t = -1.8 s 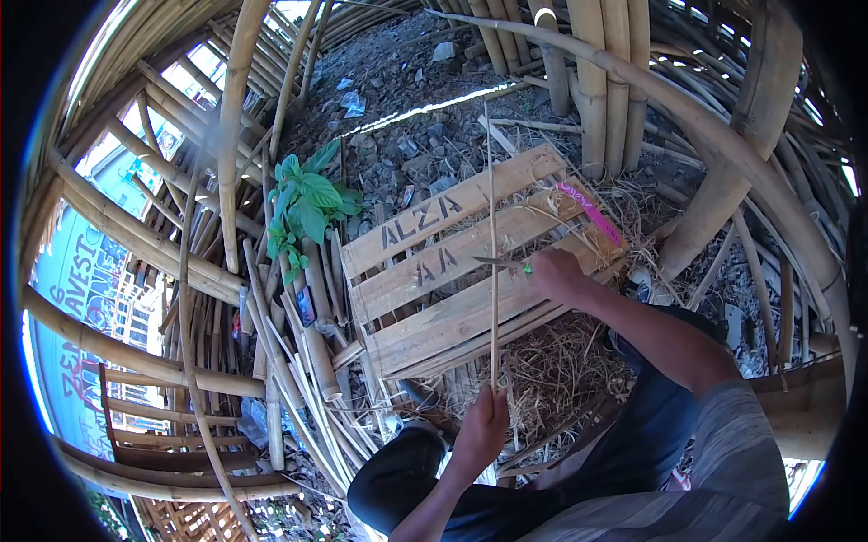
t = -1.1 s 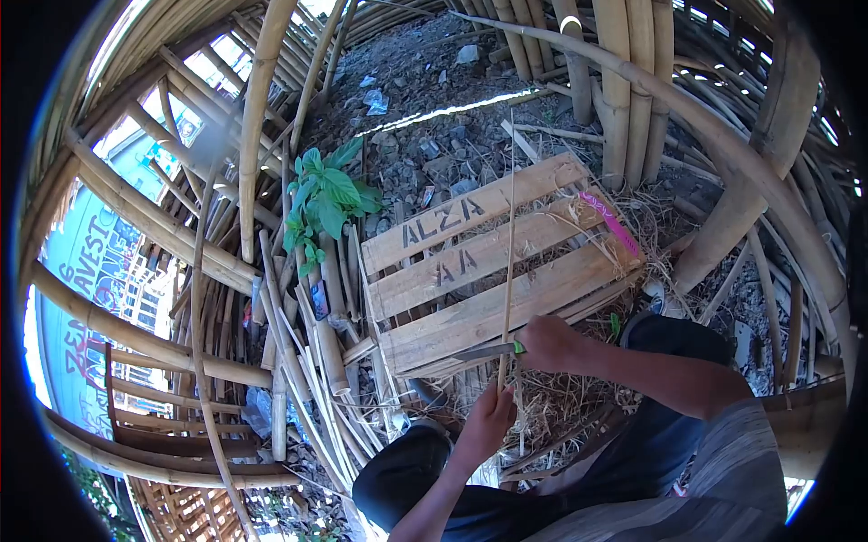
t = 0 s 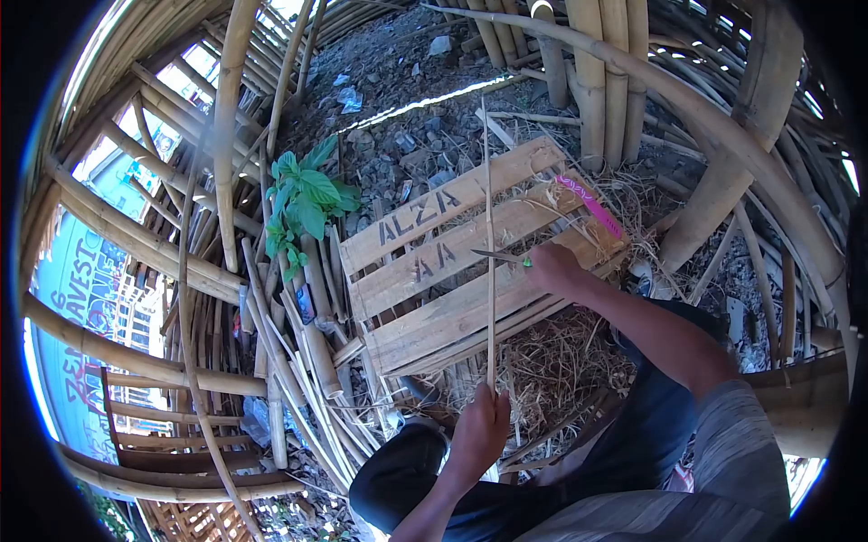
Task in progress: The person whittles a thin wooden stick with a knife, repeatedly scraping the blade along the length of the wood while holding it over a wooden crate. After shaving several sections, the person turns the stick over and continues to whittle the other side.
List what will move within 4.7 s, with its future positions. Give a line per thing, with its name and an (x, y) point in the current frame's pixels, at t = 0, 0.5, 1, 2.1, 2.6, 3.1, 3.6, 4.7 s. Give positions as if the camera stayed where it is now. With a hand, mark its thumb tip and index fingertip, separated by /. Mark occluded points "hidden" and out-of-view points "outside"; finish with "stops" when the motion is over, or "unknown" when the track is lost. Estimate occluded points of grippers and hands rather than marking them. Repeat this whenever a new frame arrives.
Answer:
knife with green handle: (519, 260) (515, 274) (504, 299) (488, 354) (492, 336) (496, 327) (535, 248) (538, 248)
left hand: (507, 395)/(493, 404) (509, 394)/(490, 406) (512, 394)/(488, 403) (514, 392)/(490, 401) (505, 382)/(492, 390) (495, 384)/(507, 380) (500, 382)/(515, 380) (520, 392)/(520, 389)
right hand: (529, 271)/(538, 271) (522, 275)/(534, 276) (515, 304)/(526, 304) (508, 360)/(515, 348) (511, 344)/(517, 333) (513, 334)/(519, 322) (542, 257)/(558, 253) (550, 254)/(560, 253)

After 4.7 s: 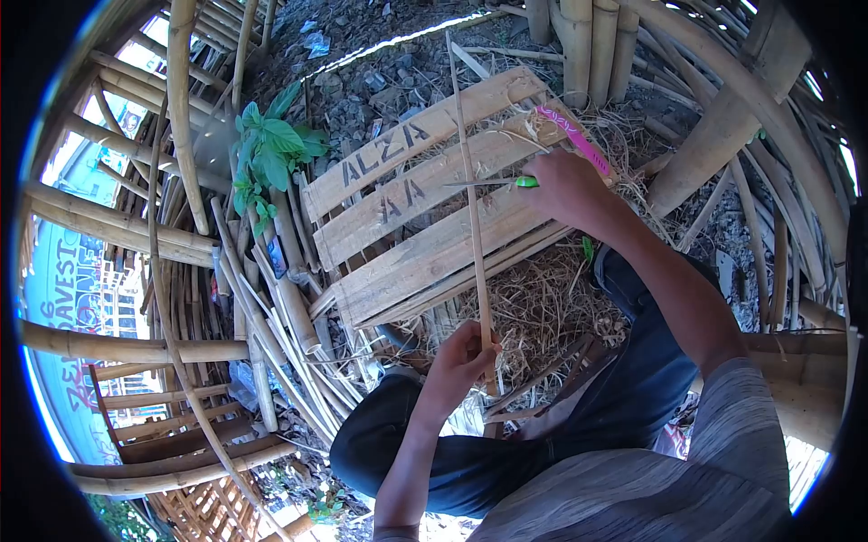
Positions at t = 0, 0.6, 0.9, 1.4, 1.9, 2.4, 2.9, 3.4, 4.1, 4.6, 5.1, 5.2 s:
thin bamboo stick: (475, 224) (465, 221) (457, 214) (456, 214) (457, 216) (453, 218) (440, 217) (462, 207) (456, 206) (478, 201) (467, 198) (474, 202)
knife with green handle: (515, 182) (510, 195) (494, 246) (486, 255) (472, 295) (479, 283) (470, 302) (480, 238) (469, 290) (478, 229) (506, 230) (514, 184)
left hand: (498, 345)/(498, 342) (482, 345)/(495, 333) (473, 327)/(480, 320) (461, 308)/(479, 314) (470, 313)/(471, 331) (480, 325)/(478, 344) (476, 330)/(476, 347) (483, 340)/(479, 355) (466, 332)/(468, 353) (483, 345)/(482, 364) (484, 337)/(485, 357) (492, 346)/(492, 363)
right hand: (530, 189)/(541, 188) (520, 203)/(533, 196) (509, 254)/(515, 241) (502, 264)/(513, 254) (489, 300)/(499, 290) (491, 283)/(505, 279) (488, 299)/(498, 293) (498, 240)/(506, 238) (485, 279)/(495, 276) (496, 237)/(505, 236) (513, 238)/(523, 241) (524, 194)/(536, 196)

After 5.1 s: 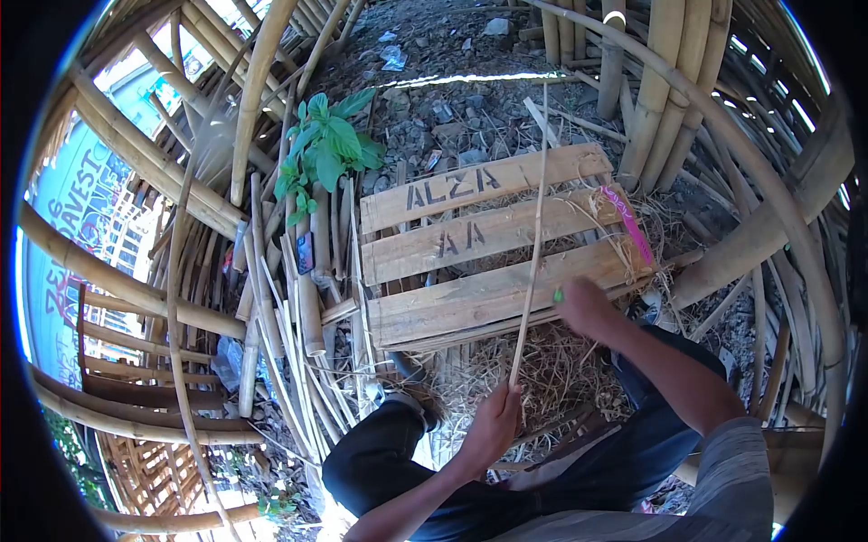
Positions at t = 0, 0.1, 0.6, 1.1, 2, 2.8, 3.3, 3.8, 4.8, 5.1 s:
thin bamboo stick: (536, 257) (541, 263) (517, 264) (518, 264) (525, 268) (526, 271) (518, 268) (530, 267) (542, 259) (524, 263)
knife with green handle: (553, 294) (570, 253) (534, 309) (530, 342) (568, 256) (569, 254) (530, 305) (548, 278) (559, 267) (517, 352)
left hand: (519, 388)/(515, 406) (524, 397)/(520, 413) (514, 385)/(517, 404) (516, 390)/(515, 408) (517, 399)/(511, 416) (520, 404)/(510, 417) (511, 394)/(510, 409) (515, 406)/(505, 420) (505, 389)/(499, 405) (497, 382)/(495, 399)
right hand: (558, 303)/(566, 307) (577, 265)/(585, 269) (539, 317)/(547, 319) (537, 337)/(549, 334) (570, 272)/(580, 277) (568, 269)/(580, 271) (538, 316)/(548, 314) (553, 290)/(565, 286) (566, 280)/(575, 281) (527, 354)/(538, 350)

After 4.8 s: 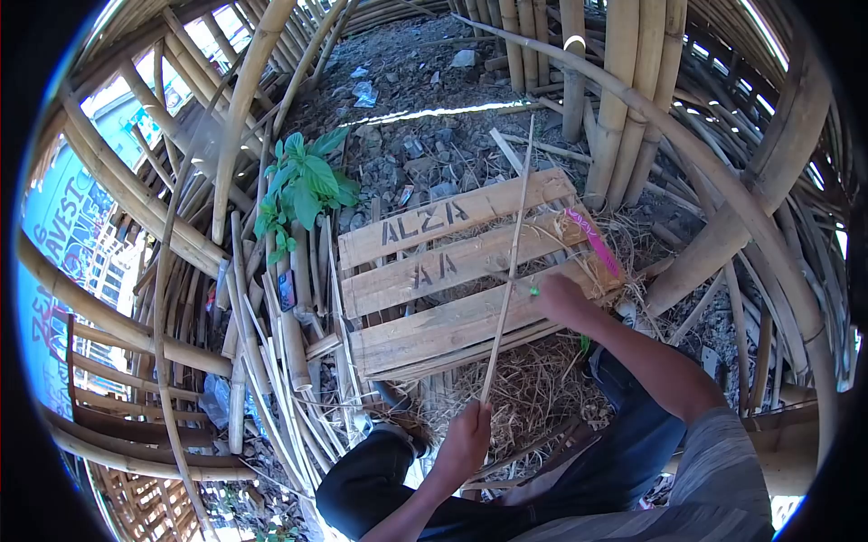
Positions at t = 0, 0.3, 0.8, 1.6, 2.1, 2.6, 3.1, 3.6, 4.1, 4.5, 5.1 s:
thin bamboo stick: (510, 282) (494, 287) (495, 286) (493, 297) (494, 318) (489, 320) (484, 315) (482, 315) (487, 323) (488, 322) (477, 319)
knife with green handle: (529, 289) (495, 371) (505, 341) (510, 304) (510, 304) (496, 329) (492, 349) (490, 368) (494, 355) (490, 368) (477, 350)
left hand: (486, 406)/(482, 421) (477, 400)/(477, 416) (489, 406)/(487, 421) (482, 387)/(491, 387) (481, 382)/(490, 382) (486, 383)/(488, 378) (478, 382)/(484, 390) (480, 386)/(484, 402) (484, 400)/(476, 407) (486, 401)/(477, 411) (472, 385)/(466, 400)
right hand: (536, 300)/(545, 300) (505, 372)/(515, 368) (513, 348)/(524, 340) (499, 317)/(499, 326) (499, 320)/(502, 328) (489, 340)/(496, 351) (493, 359)/(502, 356) (499, 369)/(512, 367) (503, 364)/(514, 359) (500, 363)/(510, 358) (492, 357)/(498, 353)

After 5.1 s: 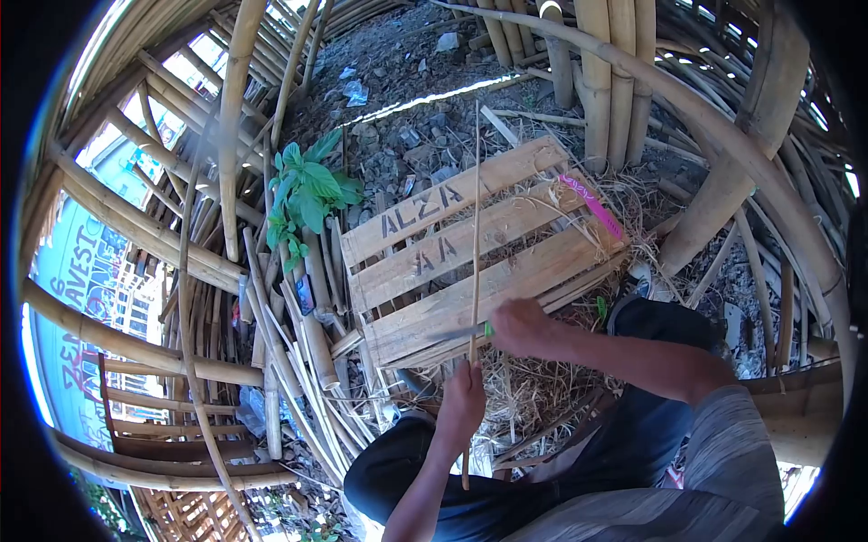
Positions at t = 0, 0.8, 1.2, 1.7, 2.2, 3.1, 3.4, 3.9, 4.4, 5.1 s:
thin bamboo stick: (475, 298) (493, 302) (483, 298) (493, 305) (485, 302) (490, 299) (490, 305) (494, 304) (495, 300) (499, 313)
knife with green handle: (481, 329) (495, 316) (492, 319) (506, 293) (511, 273) (497, 309) (511, 274) (495, 327) (512, 287) (517, 251)
left hand: (476, 364)/(473, 380) (490, 378)/(490, 396) (482, 377)/(483, 396) (486, 386)/(487, 403) (484, 378)/(485, 396) (486, 387)/(487, 402) (487, 391)/(482, 404) (492, 386)/(485, 399) (491, 386)/(482, 395) (490, 411)/(490, 428)
right hand: (496, 334)/(504, 330) (513, 313)/(523, 308) (509, 321)/(516, 317) (517, 296)/(526, 296) (524, 282)/(529, 280) (515, 309)/(524, 307) (529, 280)/(537, 279) (517, 320)/(523, 315) (524, 292)/(531, 292) (507, 266)/(517, 275)

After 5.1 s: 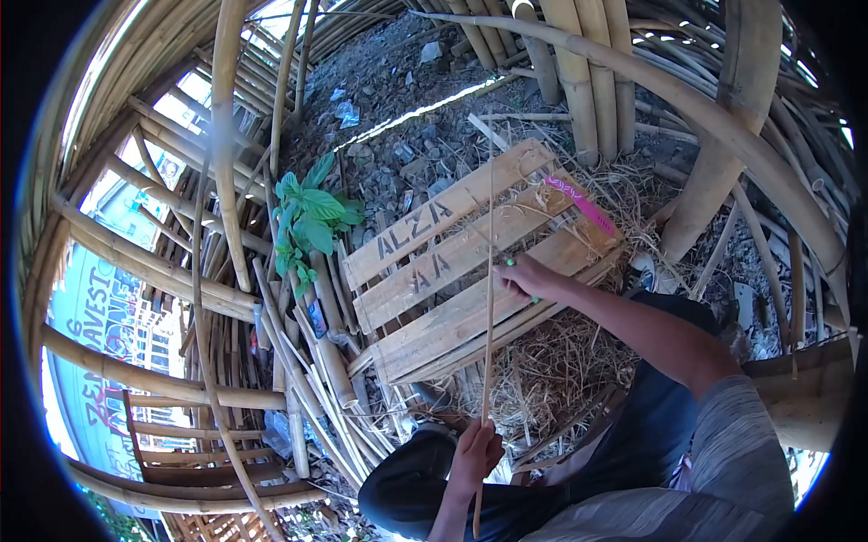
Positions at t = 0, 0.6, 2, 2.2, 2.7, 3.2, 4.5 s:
thin bamboo stick: (490, 325) (493, 337) (482, 349) (488, 348) (491, 350) (492, 350) (499, 352)
knife with green handle: (507, 260) (495, 291) (501, 321) (510, 310) (508, 339) (504, 358) (518, 290)
left hand: (488, 420)/(490, 437) (501, 445)/(509, 459) (496, 381)/(494, 394) (500, 383)/(499, 397) (504, 383)/(505, 397) (499, 381)/(503, 395) (501, 391)/(502, 408)
right hand: (498, 277)/(510, 283) (486, 303)/(494, 318) (511, 328)/(522, 325) (519, 313)/(529, 310) (519, 333)/(530, 329) (514, 356)/(525, 350) (532, 299)/(542, 297)

